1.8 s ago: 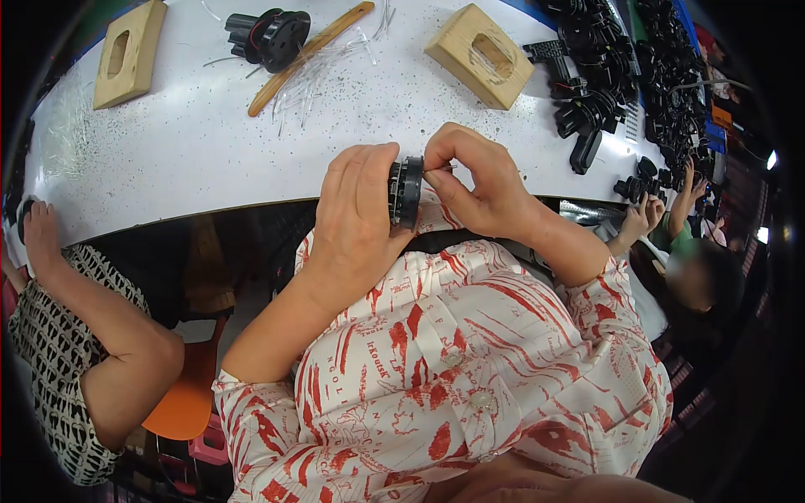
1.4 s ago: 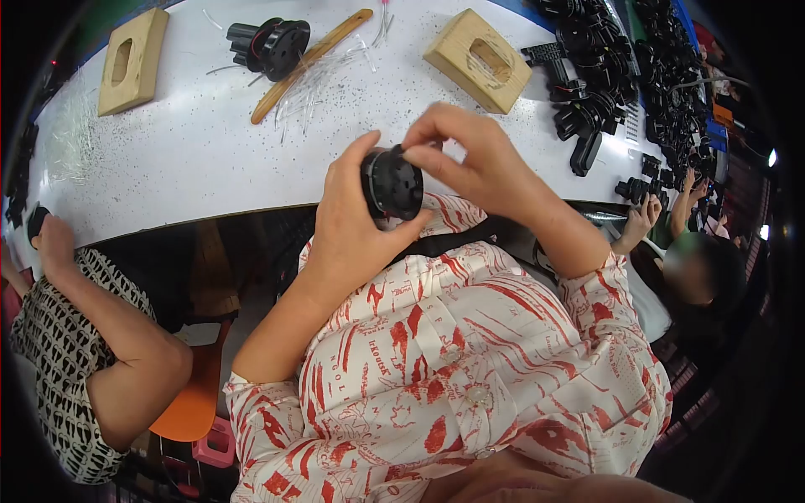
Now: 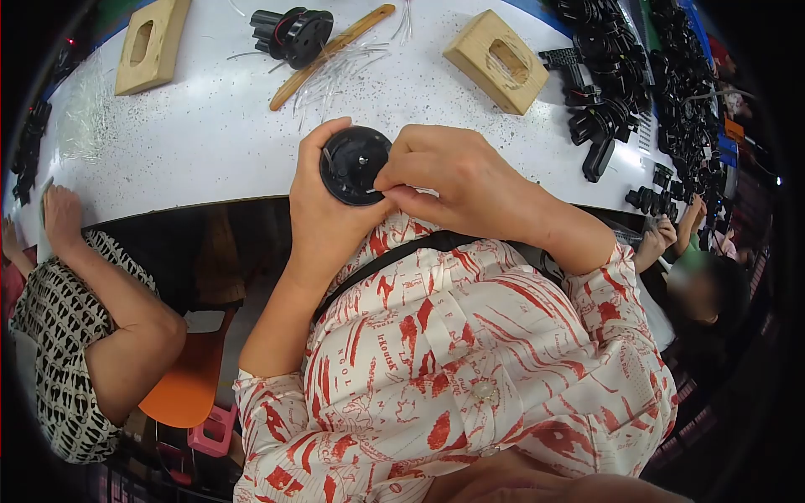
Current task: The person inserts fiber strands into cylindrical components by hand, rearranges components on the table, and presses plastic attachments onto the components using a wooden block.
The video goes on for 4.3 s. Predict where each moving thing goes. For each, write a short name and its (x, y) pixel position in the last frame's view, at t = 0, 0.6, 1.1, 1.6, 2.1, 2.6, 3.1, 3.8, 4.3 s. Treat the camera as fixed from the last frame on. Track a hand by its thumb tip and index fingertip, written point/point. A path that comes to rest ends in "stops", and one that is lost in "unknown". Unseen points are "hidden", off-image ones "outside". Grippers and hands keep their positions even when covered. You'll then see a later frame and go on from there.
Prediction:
black cylindrical component: (357, 166) (371, 170) (375, 168) (387, 178) (381, 174) (389, 177) (388, 175) (398, 180) (405, 181)
clear fiber strand: (330, 157) hidden hidden hidden (367, 158) (382, 158) (377, 146) (395, 152) (407, 147)
clear fiber strand: (381, 191) (386, 195) (392, 194) (406, 200) (400, 192) (418, 196) (417, 186) (428, 193) (431, 197)
left hand: (394, 191)/(345, 125) (392, 182)/(355, 125) (398, 184)/(367, 126) (401, 181)/(382, 132) (412, 202)/(371, 142) (408, 204)/(376, 127) (420, 205)/(368, 125) (417, 207)/(375, 116) (414, 209)/(382, 118)
right hand: (398, 196)/(390, 182) (403, 195)/(400, 185) (411, 197)/(412, 187) (415, 206)/(413, 194) (429, 198)/(416, 187) (429, 201)/(424, 189) (436, 192)/(430, 178) (441, 193)/(442, 183) (443, 197)/(443, 190)

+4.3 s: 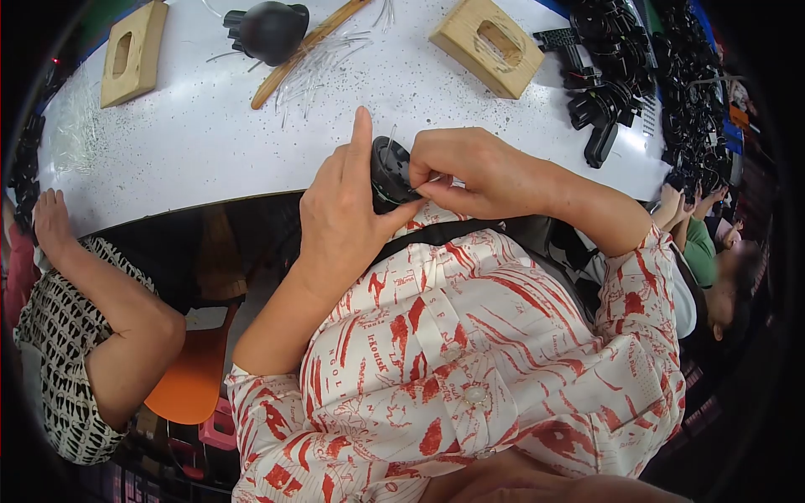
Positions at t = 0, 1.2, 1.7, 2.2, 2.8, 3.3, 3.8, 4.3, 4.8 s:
black cylindrical component: (392, 174) outside outside stops
black cylindrical component: hidden hidden outside outside outside (346, 86) (353, 66) (358, 53) (376, 33)
left hand: (403, 202)/(362, 109) outside unknown
right hand: (431, 189)/(430, 182) (352, 59)/(347, 52) (370, 43)/(363, 36) (375, 35)/(371, 26) (374, 87)/(368, 80) (379, 127)/(377, 122) (570, 12)/(535, 35) (520, 39)/(486, 63) (519, 52)/(483, 89)

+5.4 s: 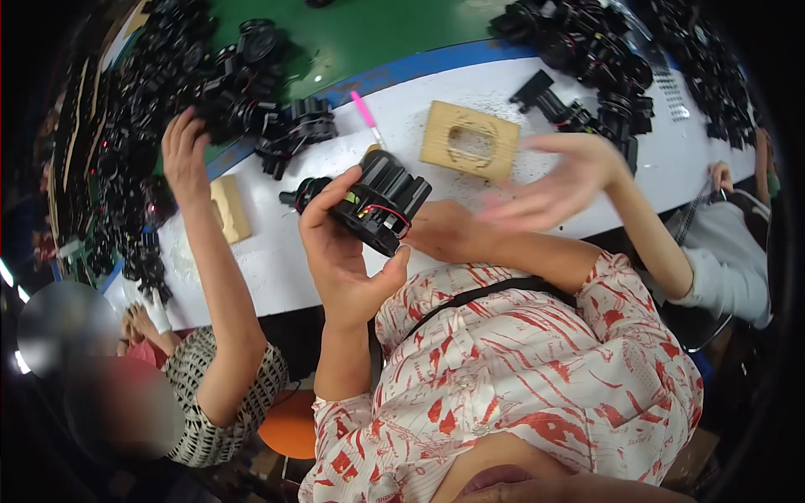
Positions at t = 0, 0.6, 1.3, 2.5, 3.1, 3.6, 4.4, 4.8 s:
black cylindrical component with red wires: (381, 204) (345, 234) (306, 253) (96, 303) (104, 300) (111, 308) (122, 315) (123, 313)
left hand: (409, 248)/(337, 182) (358, 278)/(291, 251) (315, 284)/(257, 269) (202, 219)/(182, 179) (198, 249)/(178, 210) (211, 269)/(205, 267) stops
right hand: (417, 232)/(405, 224) (370, 267)/(358, 258) (311, 265)/(301, 258) (313, 294)/(305, 292) (319, 293)/(309, 290) stops

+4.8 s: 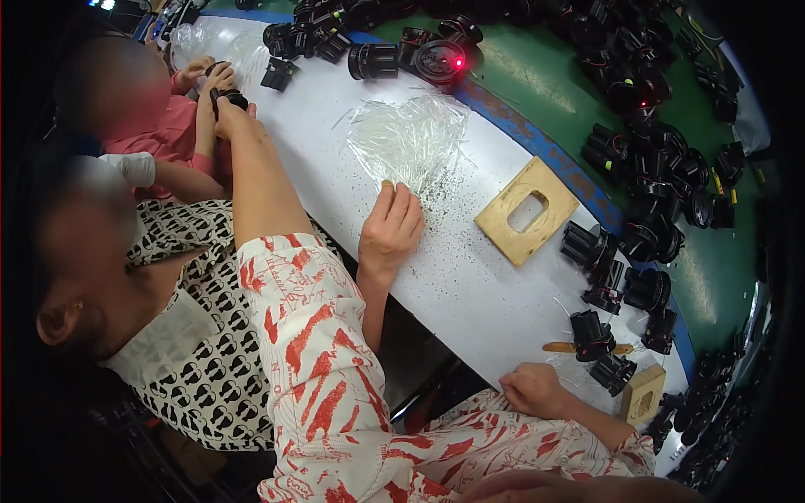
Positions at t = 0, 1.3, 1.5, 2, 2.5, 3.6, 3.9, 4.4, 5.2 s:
black cylindrical component: (613, 373) (613, 373) (613, 373) (613, 373) (615, 376) (575, 430) (569, 433) stops
black cylindrical component with red wires: (229, 103) (188, 56) hidden hidden hidden hidden hidden hidden hidden
left hand: (408, 207)/(409, 200) (256, 78)/(238, 80) (288, 17)/(250, 25) (636, 372)/(662, 343) (612, 400)/(650, 393) (592, 445)/(619, 445) (587, 442)/(612, 452) (587, 444)/(607, 457) (584, 447)/(606, 450)

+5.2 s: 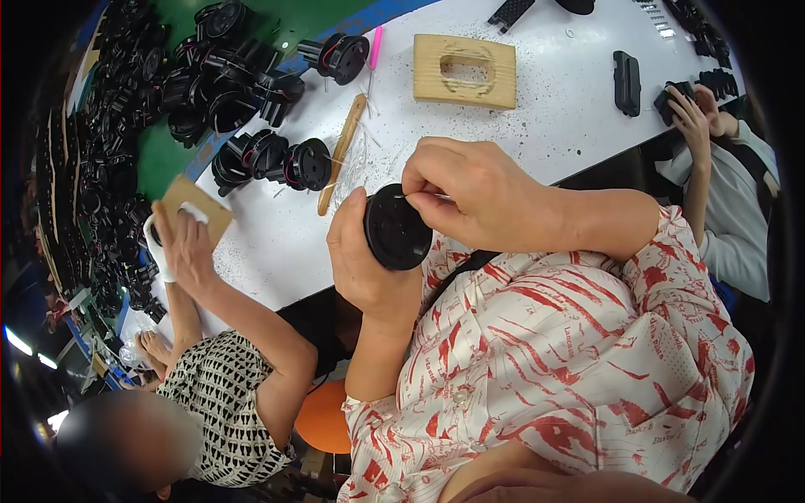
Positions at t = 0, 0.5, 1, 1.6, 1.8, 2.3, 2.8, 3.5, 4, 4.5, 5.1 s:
black cylindrical component: (398, 226) (400, 216) (416, 231) (428, 229) (437, 231) (450, 234) (426, 228) (402, 240) (393, 237) (401, 235) (403, 235)
clear fiber strand: (404, 196) (400, 184) (425, 202) (436, 202) (444, 209) (450, 215) (417, 200) (374, 223) (356, 231) (369, 236) (391, 241)
clear fiber strand: hidden hidden hidden hidden hidden hidden hidden (357, 131) (383, 241) (396, 263) (419, 252)
left hand: (407, 208)/(359, 192) (412, 204)/(364, 186) (427, 226)/(389, 194) (421, 227)/(392, 195) (429, 232)/(402, 199) (436, 229)/(409, 203) (437, 244)/(378, 198) (422, 255)/(358, 217) (415, 252)/(355, 211) (423, 246)/(364, 207) (412, 236)/(348, 210)
right hand: (419, 198)/(421, 190) (412, 187)/(416, 175) (439, 204)/(440, 195) (451, 206)/(448, 196) (457, 209)/(451, 200) (460, 214)/(457, 208) (404, 188)/(406, 183) (355, 132)/(364, 122) (393, 237)/(385, 229) (410, 260)/(401, 254) (417, 262)/(413, 251)

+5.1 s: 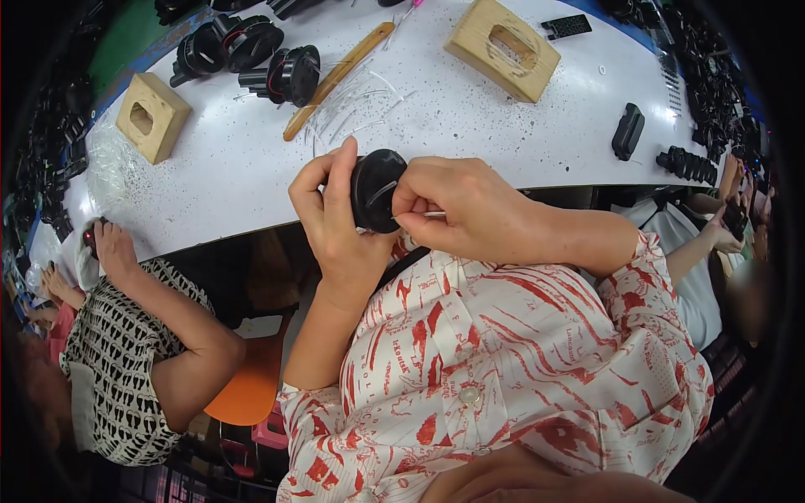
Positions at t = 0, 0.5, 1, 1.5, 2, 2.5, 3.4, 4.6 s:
black cylindrical component: (379, 191) (387, 193) (399, 198) (400, 202) (404, 199) (413, 205) (237, 31) outside
clear fiber strand: (381, 192) (387, 171) (403, 172) (401, 171) (402, 167) (423, 168) outside hidden
clear fiber strand: (415, 215) (427, 209) (431, 216) (433, 214) (436, 209) hidden hidden hidden
left hand: (399, 195)/(350, 138) (408, 209)/(363, 138) (421, 214)/(382, 135) (432, 225)/(386, 151) (428, 221)/(385, 145) (433, 225)/(396, 149) (276, 44)/outside unknown
right hand: (408, 226)/(410, 211) (428, 212)/(427, 201) (437, 217)/(441, 207) (439, 215)/(440, 206) (448, 201)/(446, 197) (448, 222)/(449, 210) (369, 144)/(359, 109) (386, 70)/(385, 54)

